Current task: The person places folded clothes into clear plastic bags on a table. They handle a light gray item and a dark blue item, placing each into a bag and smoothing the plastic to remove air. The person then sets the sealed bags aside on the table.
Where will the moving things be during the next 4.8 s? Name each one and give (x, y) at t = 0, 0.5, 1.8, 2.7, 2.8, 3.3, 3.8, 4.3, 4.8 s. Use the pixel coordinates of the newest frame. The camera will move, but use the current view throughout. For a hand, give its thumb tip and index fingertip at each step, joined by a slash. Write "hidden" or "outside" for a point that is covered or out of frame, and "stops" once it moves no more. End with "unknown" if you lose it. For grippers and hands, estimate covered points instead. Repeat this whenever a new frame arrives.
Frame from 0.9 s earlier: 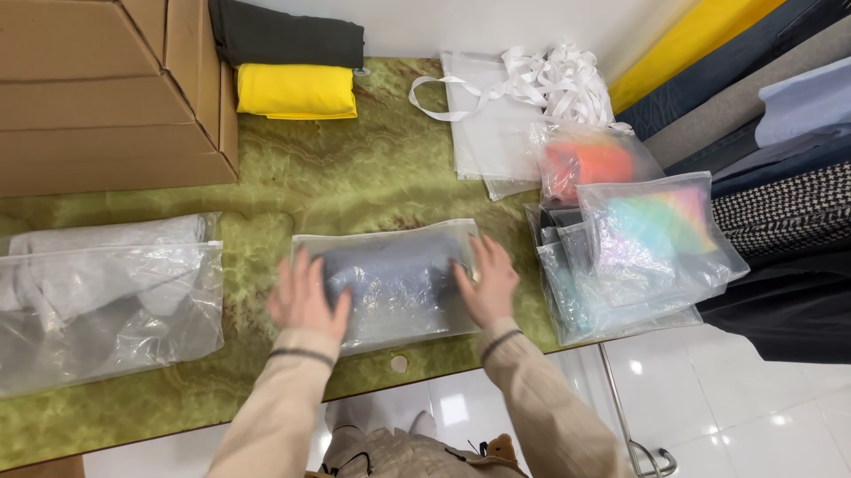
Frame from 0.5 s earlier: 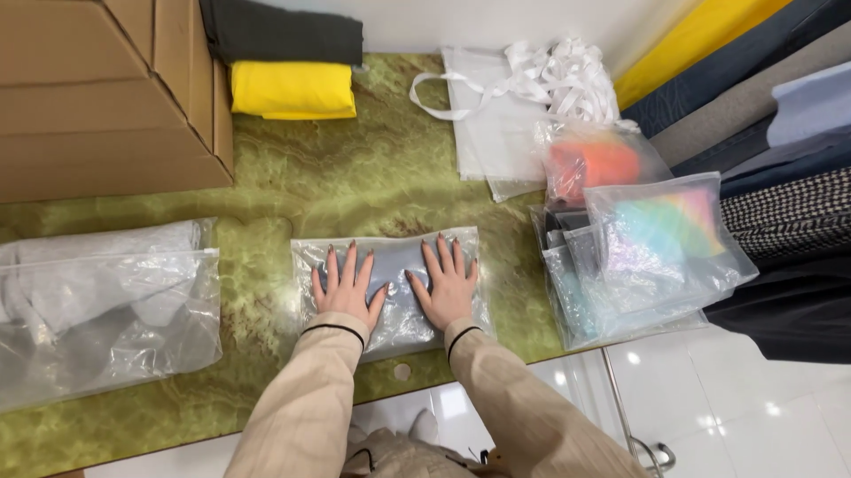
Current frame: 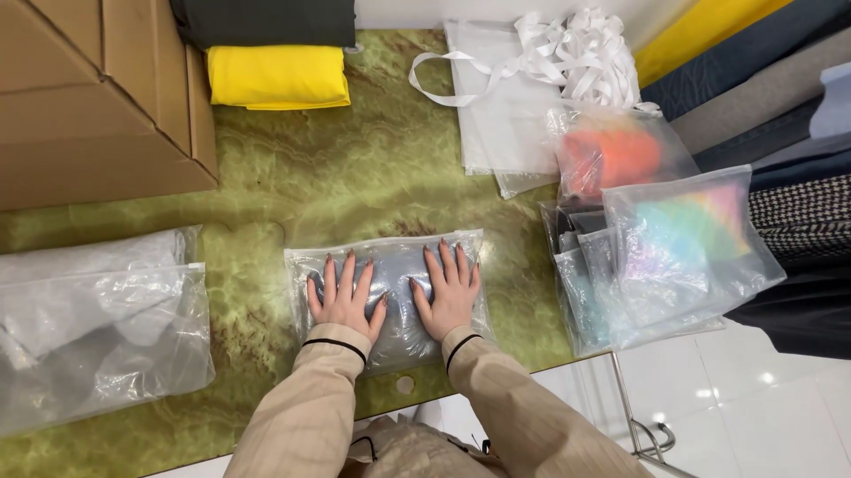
clear plastic bag with dark blue garment: (388, 301) (390, 304) (417, 286) (180, 291) (183, 301) (163, 325) (121, 333) stops
left hand: (382, 300)/(371, 264) (381, 297)/(371, 261) (328, 299)/(321, 298) outside outside (19, 324)/outside (63, 270)/outside (375, 230)/(345, 205) (378, 225)/(353, 200)
right hand: (412, 282)/(425, 250) (412, 279)/(424, 248) (473, 275)/(476, 273) (175, 283)/(185, 278) (156, 296)/(193, 261) (76, 343)/(77, 287) (281, 236)/(285, 203) (491, 177)/(503, 157) (504, 174)/(506, 165)

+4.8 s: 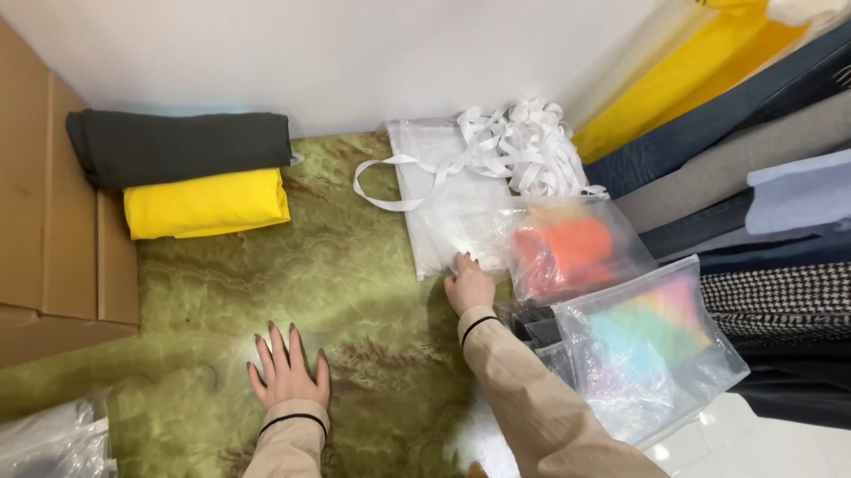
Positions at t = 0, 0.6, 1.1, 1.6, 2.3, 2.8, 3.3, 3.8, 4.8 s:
empty clear plastic zip bag: (476, 236) (470, 232) (476, 244) (375, 307) (359, 364) (374, 353) (330, 315) (323, 314) (321, 315)
left hand: (322, 356)/(293, 330) (316, 368)/(294, 335) (315, 370)/(292, 337) (305, 345)/(321, 339) (318, 386)/(320, 386) (242, 423)/(248, 421) (281, 418)/(293, 417) (285, 415)/(304, 404) (295, 423)/(303, 412)
right hand: (456, 280)/(458, 269) (457, 261)/(457, 262) (457, 253)/(456, 256) (361, 366)/(356, 366) (321, 411)/(316, 414) (494, 316)/(490, 342) (423, 343)/(450, 295) (301, 454)/(298, 436) (305, 443)/(294, 438)

